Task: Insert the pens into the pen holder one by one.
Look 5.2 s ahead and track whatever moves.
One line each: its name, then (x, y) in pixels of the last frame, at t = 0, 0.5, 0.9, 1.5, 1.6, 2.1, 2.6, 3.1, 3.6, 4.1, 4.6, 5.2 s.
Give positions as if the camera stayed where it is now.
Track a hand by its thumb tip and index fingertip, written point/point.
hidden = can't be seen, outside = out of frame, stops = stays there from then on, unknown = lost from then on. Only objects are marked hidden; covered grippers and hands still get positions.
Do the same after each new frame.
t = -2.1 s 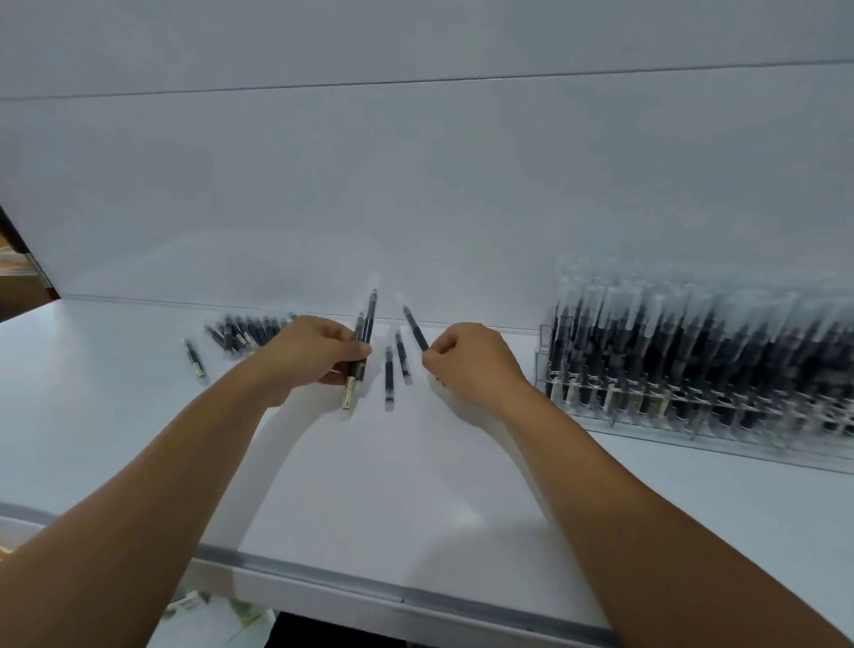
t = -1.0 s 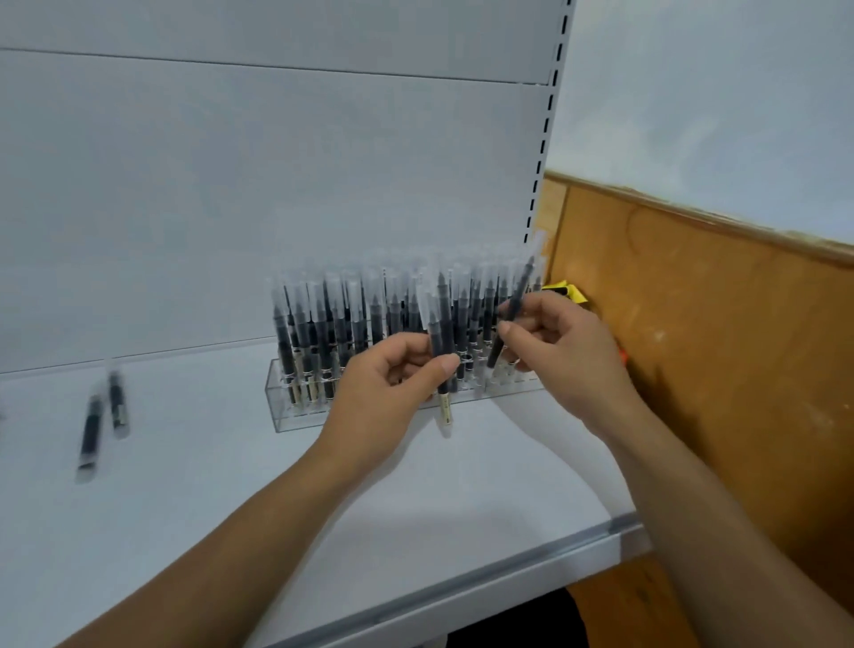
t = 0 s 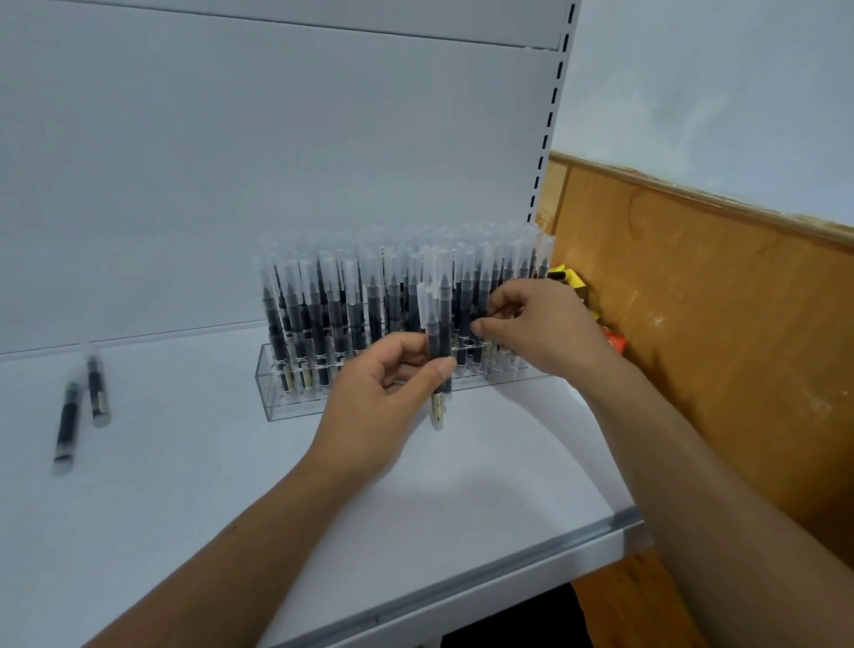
black pen with clear cap: (444, 318) (456, 317) (524, 258) (499, 295) (499, 295) (498, 303) hidden hidden hidden hidden hidden hidden
black pen with clear cap: (434, 353) (441, 352) (440, 350) (441, 350) (441, 351) (447, 350) (450, 344) (539, 257) (528, 266) (515, 294) (515, 296) hidden
left hand: (449, 366)/(454, 353) (460, 367)/(465, 348) (455, 366)/(462, 350) (459, 368)/(464, 352) (460, 368)/(465, 353) (458, 381)/(463, 370) (461, 372)/(464, 361) (469, 410)/(461, 349) (465, 412)/(465, 354) (462, 415)/(463, 366) (446, 407)/(457, 357) outside
right hand: (470, 320)/(484, 317) (459, 333)/(456, 326) (515, 270)/(519, 260) (492, 297)/(504, 294) (493, 295)/(505, 294) (489, 312)/(502, 310) (446, 337)/(455, 336) (539, 233)/(545, 239) (524, 238)/(532, 241) (502, 289)/(517, 294) (507, 287)/(519, 299) (60, 396)/(80, 386)

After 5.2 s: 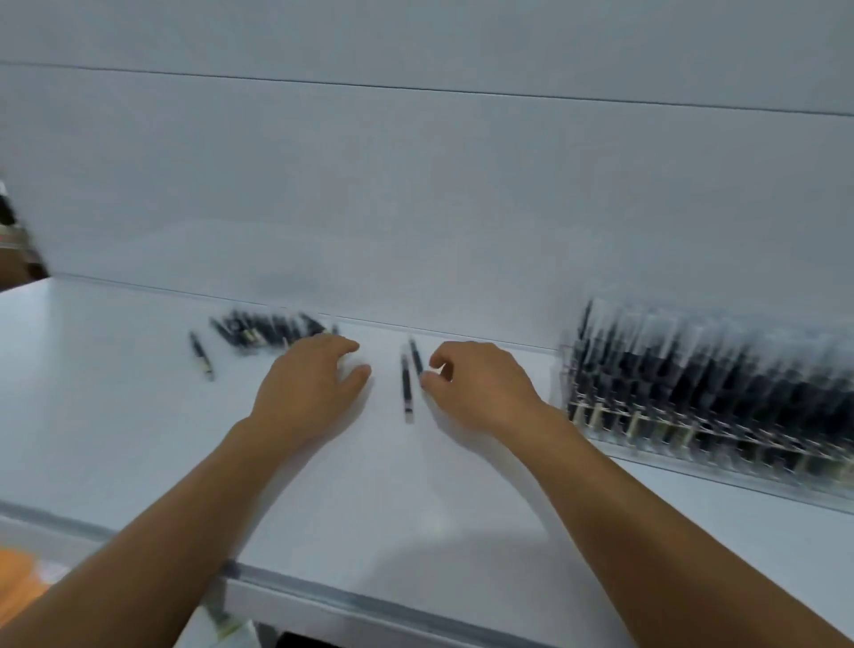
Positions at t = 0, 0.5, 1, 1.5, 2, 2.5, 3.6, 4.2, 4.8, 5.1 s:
black pen with clear cap: (416, 358) (416, 358) (416, 367) (420, 358) (417, 342) (417, 337) outside outside hidden hidden
black pen with clear cap: hidden hidden hidden (321, 351) (354, 352) (342, 343) (788, 426) (789, 431) (787, 435) (805, 439)
black pen with clear cap: hidden hidden (358, 383) (358, 383) (351, 383) (347, 342) (833, 445) (826, 445) (822, 447) outside
left hand: (367, 364)/(357, 341) (390, 391)/(385, 379) (355, 343)/(331, 329) (308, 365)/(299, 371) (361, 380)/(344, 362) (352, 348)/(350, 361) (807, 461)/(818, 460) (804, 464)/(813, 460) (805, 467)/(815, 460) (814, 454)/(816, 475)
right hand: (424, 367)/(426, 362) (401, 364)/(396, 362) (427, 377)/(433, 378) (435, 375)/(435, 388) (434, 365)/(427, 366) (428, 365)/(428, 351) outside outside (846, 463)/(835, 461) outside

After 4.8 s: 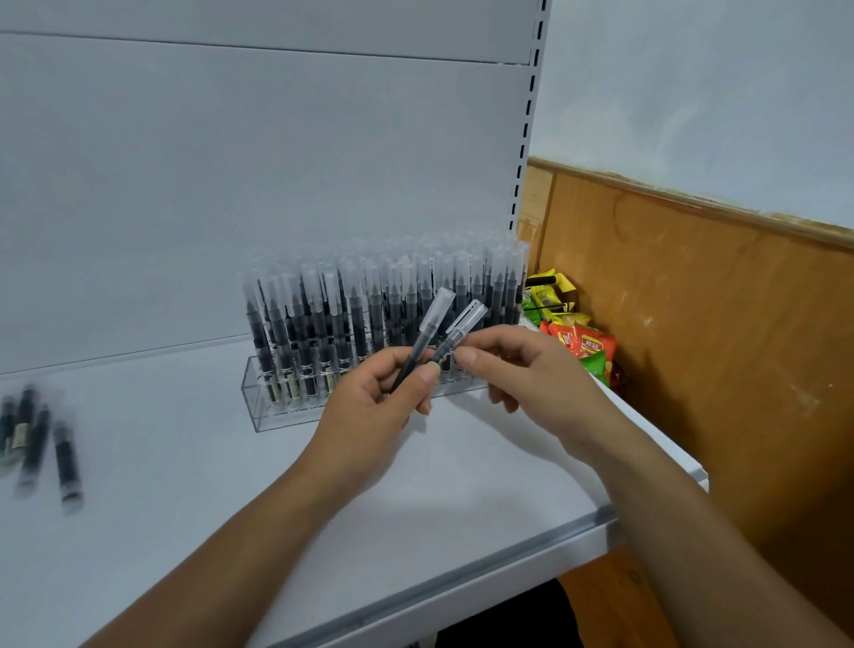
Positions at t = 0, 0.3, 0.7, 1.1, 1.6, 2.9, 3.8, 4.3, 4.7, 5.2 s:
black pen with clear cap: (418, 347) (423, 347) (423, 345) (425, 345) (433, 349) (249, 350) hidden hidden hidden hidden
black pen with clear cap: (444, 347) (472, 321) (555, 267) (525, 304) hidden hidden hidden hidden hidden hidden
black pen with clear cap: (67, 464) (67, 464) (67, 464) (67, 464) (67, 464) (67, 464) (67, 464) (80, 448) (84, 416) (74, 414)
left hand: (432, 369)/(441, 360) (426, 358)/(441, 373) (415, 355)/(442, 361) (414, 356)/(443, 364) (428, 357)/(447, 373) (252, 418)/(244, 349) (26, 418)/(30, 392) outside outside outside
right hand: (459, 354)/(455, 355) (480, 311)/(478, 324) (562, 246)/(562, 249) (517, 289)/(529, 297) (451, 345)/(443, 350) (232, 307)/(257, 319) (114, 443)/(137, 454) (82, 456)/(108, 460) (90, 420)/(93, 431) (73, 418)/(64, 422)

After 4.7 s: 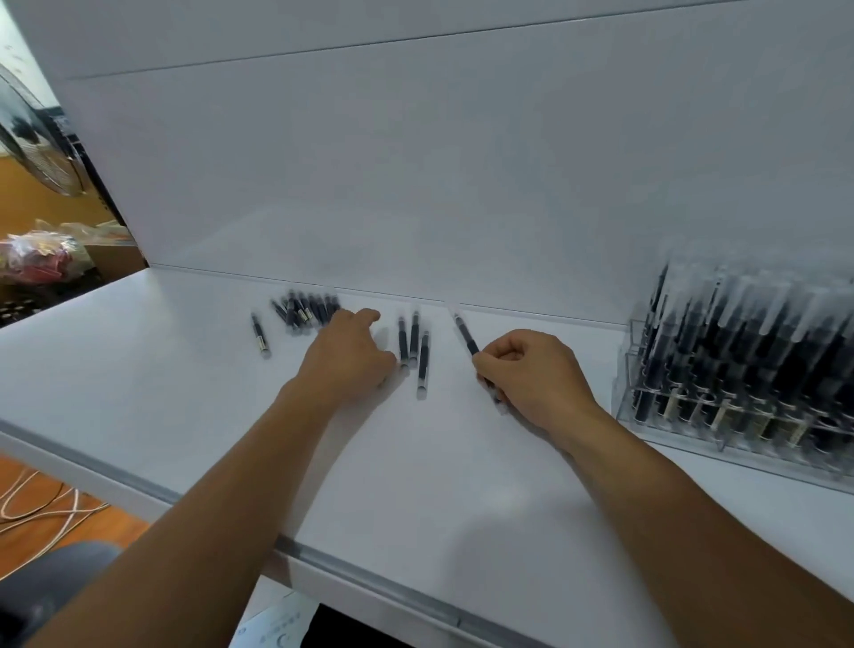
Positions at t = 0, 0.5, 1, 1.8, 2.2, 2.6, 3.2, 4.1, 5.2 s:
black pen with clear cap: (475, 353) (471, 349) (472, 353) (617, 318) (794, 294) (691, 349) (688, 364) hidden hidden
black pen with clear cap: (384, 346) (382, 328) (409, 326) (501, 319) (599, 346) (599, 353) (599, 360) (615, 350) (636, 357)
black pen with clear cap: (403, 341) (403, 341) (413, 340) (528, 308) (638, 333) (643, 344) (649, 348) (804, 318) (724, 361)
left hand: (387, 356)/(375, 310) (375, 338)/(375, 335) (417, 355)/(405, 335) (523, 328)/(537, 327) (633, 363)/(646, 351) (632, 381)/(646, 364) (641, 385)/(652, 369) (638, 358)/(667, 373) (655, 377)/(679, 387)
right hand: (483, 359)/(483, 369) (474, 353)/(469, 354) (471, 350)/(470, 350) (603, 322)/(617, 328) (782, 301)/(794, 293) (688, 355)/(708, 358) (697, 377)/(695, 359) (848, 276)/outside (730, 357)/(743, 359)

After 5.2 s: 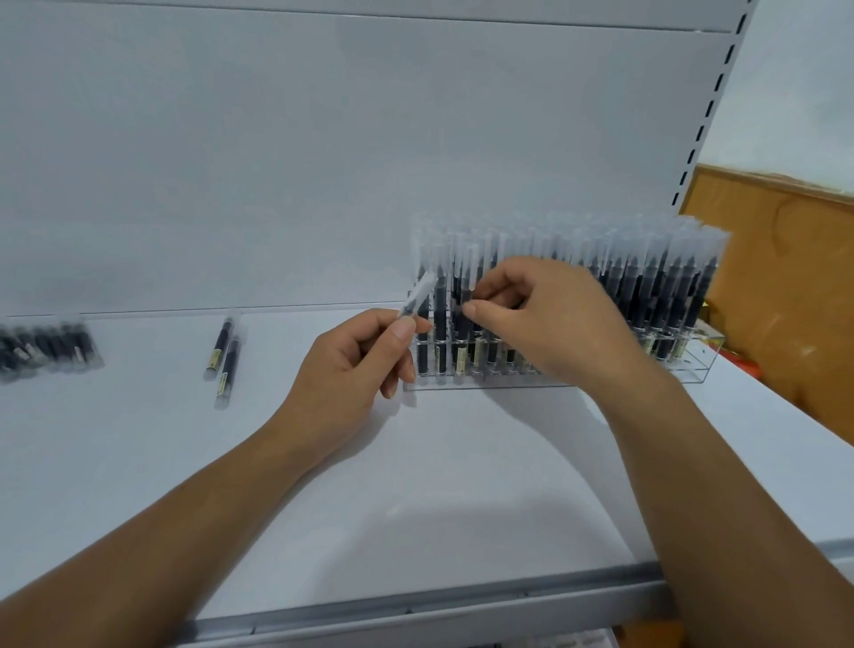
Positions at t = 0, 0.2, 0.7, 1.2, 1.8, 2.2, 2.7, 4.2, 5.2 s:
black pen with clear cap: (404, 315) (414, 316) (410, 315) (520, 265) (482, 304) hidden hidden hidden hidden
black pen with clear cap: (228, 367) (228, 367) (228, 367) (228, 367) (228, 367) (228, 367) (222, 356) (265, 313) (277, 323)
black pen with clear cap: (219, 346) (219, 346) (219, 346) (219, 346) (219, 346) (219, 346) (219, 346) (136, 325) (176, 338)
bunch of black pens: (47, 347) (47, 347) (47, 347) (47, 347) (47, 347) (47, 347) (47, 347) (154, 345) (244, 358)
left hand: (406, 321)/(431, 329) (421, 325)/(438, 328) (428, 319)/(437, 307) (421, 358)/(415, 309) (419, 361)/(415, 311) (360, 340)/(359, 314) (166, 348)/(160, 334) (131, 336)/(140, 349) (205, 340)/(192, 354)
right hand: (463, 297)/(473, 298) (438, 313)/(440, 312) (428, 290)/(435, 300) (540, 208)/(546, 207) (477, 278)/(488, 281) (408, 339)/(418, 356) (197, 366)/(228, 362) (269, 322)/(265, 337) (279, 342)/(267, 330)

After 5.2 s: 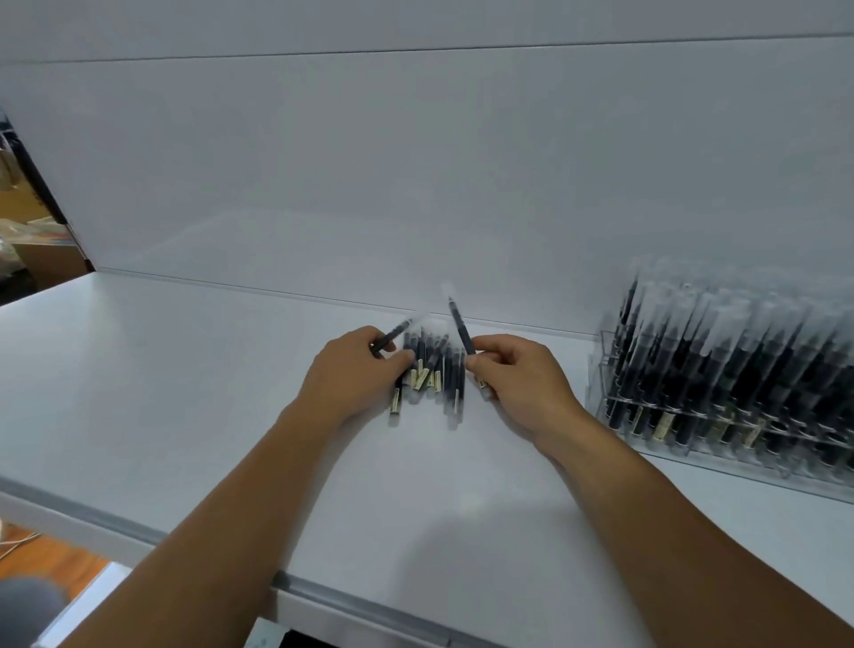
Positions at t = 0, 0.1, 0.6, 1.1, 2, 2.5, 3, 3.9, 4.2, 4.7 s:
black pen with clear cap: (466, 339) (464, 341) (465, 343) (499, 337) (781, 343) (732, 386) hidden hidden hidden hidden
black pen with clear cap: (386, 339) (390, 338) (393, 340) (441, 293) (656, 370) (676, 384) (703, 401) (707, 407) (732, 418) outside
black pen with clear cap: hidden hidden (401, 336) (456, 291) (718, 371) (743, 388) (774, 400) (772, 390) hidden hidden
left hand: (407, 345)/(393, 354) (410, 349)/(393, 356) (397, 346)/(393, 358) (445, 302)/(459, 290) (679, 396)/(682, 381) (693, 410)/(693, 409) (708, 421)/(713, 421) (682, 421)/(711, 407) (703, 436)/(730, 418) (701, 469)/(707, 414)
right hand: (468, 360)/(460, 346) (467, 360)/(455, 354) (462, 359)/(465, 357) (492, 354)/(496, 340) (777, 342)/(795, 340) (734, 401)/(742, 389) (757, 412)/(762, 420) (761, 394)/(769, 398) (762, 440)/(757, 426) outside

